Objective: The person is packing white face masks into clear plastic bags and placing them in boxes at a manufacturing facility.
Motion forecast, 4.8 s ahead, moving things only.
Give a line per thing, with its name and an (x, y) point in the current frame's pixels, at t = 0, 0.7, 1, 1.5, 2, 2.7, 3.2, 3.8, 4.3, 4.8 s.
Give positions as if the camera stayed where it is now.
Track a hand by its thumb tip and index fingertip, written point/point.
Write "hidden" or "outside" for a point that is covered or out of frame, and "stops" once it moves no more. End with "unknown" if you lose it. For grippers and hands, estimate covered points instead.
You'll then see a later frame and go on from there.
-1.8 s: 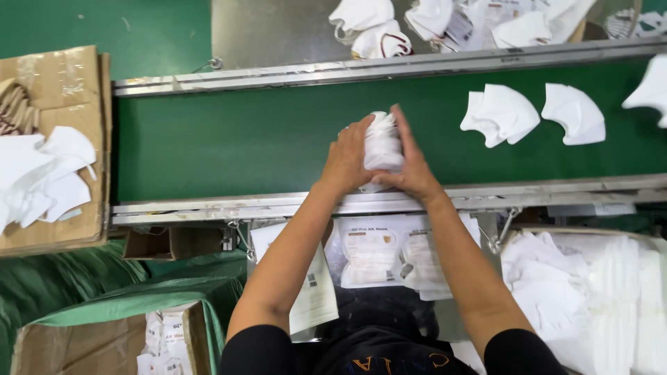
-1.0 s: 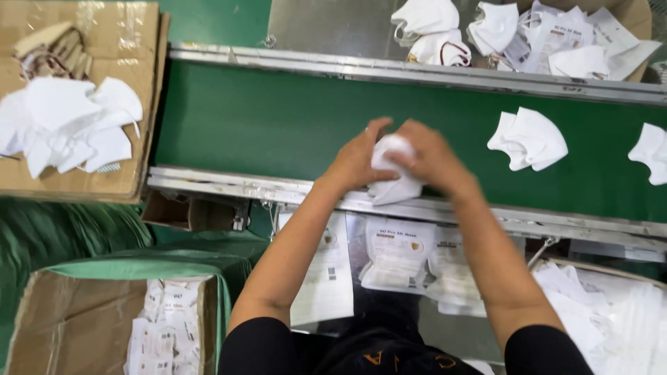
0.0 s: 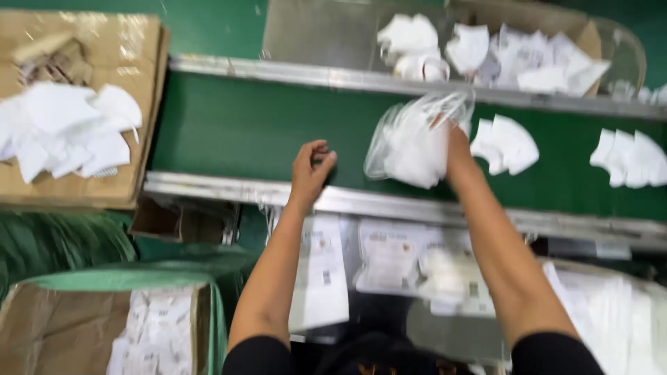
stack of white face masks: (417, 144) (406, 161) (392, 160) (372, 170) (398, 189) (390, 223) (439, 310) (395, 213) (387, 245) (398, 272)
printed plastic mask bag: (319, 271) (319, 271) (319, 271) (319, 271) (312, 260) (372, 292) (365, 267) (358, 248) (378, 286) (388, 302)
left hand: (339, 160)/(327, 139) (405, 183)/(411, 125) (382, 183)/(393, 133) (323, 172)/(310, 144) (304, 222)/(302, 216) (359, 271)/(357, 264) (366, 264)/(371, 252) (390, 267)/(393, 262) (379, 270)/(368, 238) (401, 287)/(391, 258)
right hand: (410, 142)/(419, 127) (398, 181)/(419, 133) (377, 172)/(399, 135) (376, 168)/(378, 146) (412, 184)/(414, 166) (386, 249)/(392, 212) (435, 291)/(426, 273) (399, 237)/(399, 202) (408, 268)/(394, 243) (413, 292)/(403, 280)

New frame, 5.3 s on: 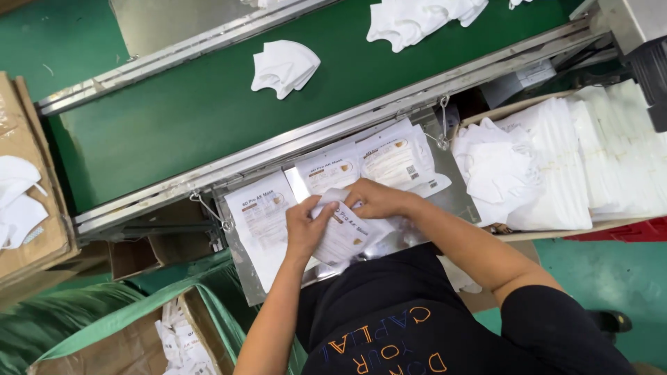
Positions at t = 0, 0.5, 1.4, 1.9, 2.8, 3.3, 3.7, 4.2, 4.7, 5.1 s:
printed plastic mask bag: (344, 229) (327, 226) (341, 192) stops
stack of white face masks: hidden hidden (363, 23) (363, 23) (287, 68) (301, 66) (304, 84) (353, 17) (306, 74) (300, 80)
left hand: (334, 205)/(329, 203) (316, 202)/(311, 200) (301, 168)/(284, 155) (241, 131)/(236, 125) (276, 69)/(286, 83) (325, 110)/(301, 51) (325, 100)/(302, 67) (238, 116)/(224, 112) (283, 97)/(245, 49) (325, 109)/(293, 52)
right hand: (348, 220)/(340, 214) (321, 214)/(323, 205) (424, 93)/(434, 78) (424, 22)/(428, 6) (313, 90)/(318, 54) (314, 106)/(314, 32) (317, 96)/(310, 68) (322, 44)/(321, 39) (308, 87)/(313, 72) (318, 111)/(312, 65)

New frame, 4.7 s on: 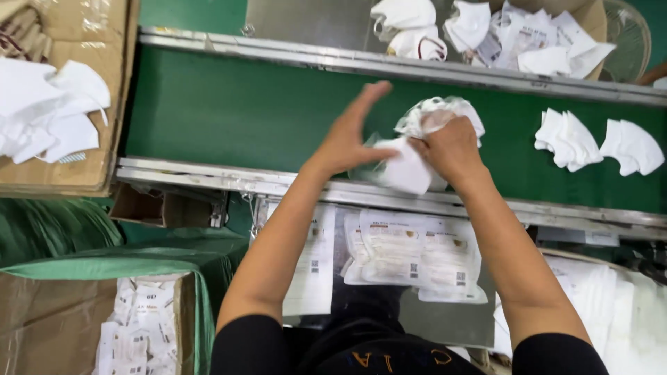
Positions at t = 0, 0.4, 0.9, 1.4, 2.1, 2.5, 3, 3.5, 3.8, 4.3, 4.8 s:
stack of white face masks: (427, 141) (414, 139) (388, 163) (387, 203) (413, 218) (400, 227) (391, 239) (424, 254) (389, 213) (411, 223) (396, 260)
printed plastic mask bag: (311, 260) (311, 260) (311, 260) (301, 255) (306, 260) (376, 270) (367, 302) (357, 300) (365, 275) (377, 274) (369, 287)
left hand: (392, 149)/(379, 87) (408, 165)/(409, 102) (377, 176)/(376, 136) (302, 221)/(301, 211) (298, 209)/(299, 206) (340, 245)/(351, 237) (369, 267)/(364, 257) (377, 260)/(386, 251) (388, 252)/(390, 246) (392, 250)/(390, 225) (387, 261)/(381, 230)
right hand: (408, 141)/(420, 130) (403, 166)/(419, 120) (388, 177)/(394, 145) (396, 204)/(400, 177) (412, 213)/(425, 183) (394, 226)/(407, 193) (387, 241)/(389, 213) (426, 241)/(413, 207) (396, 218)/(399, 192) (418, 240)/(403, 195) (409, 265)/(401, 250)

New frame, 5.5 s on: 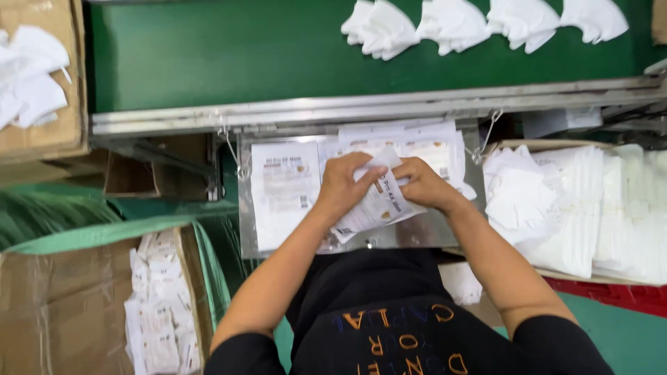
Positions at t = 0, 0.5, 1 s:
printed plastic mask bag: (372, 200) (369, 206) (373, 160)
left hand: (385, 176)/(379, 166) (369, 172)/(367, 168) (343, 134)/(342, 137)
right hand: (396, 187)/(387, 181) (370, 183)/(377, 176) (463, 152)/(471, 137)

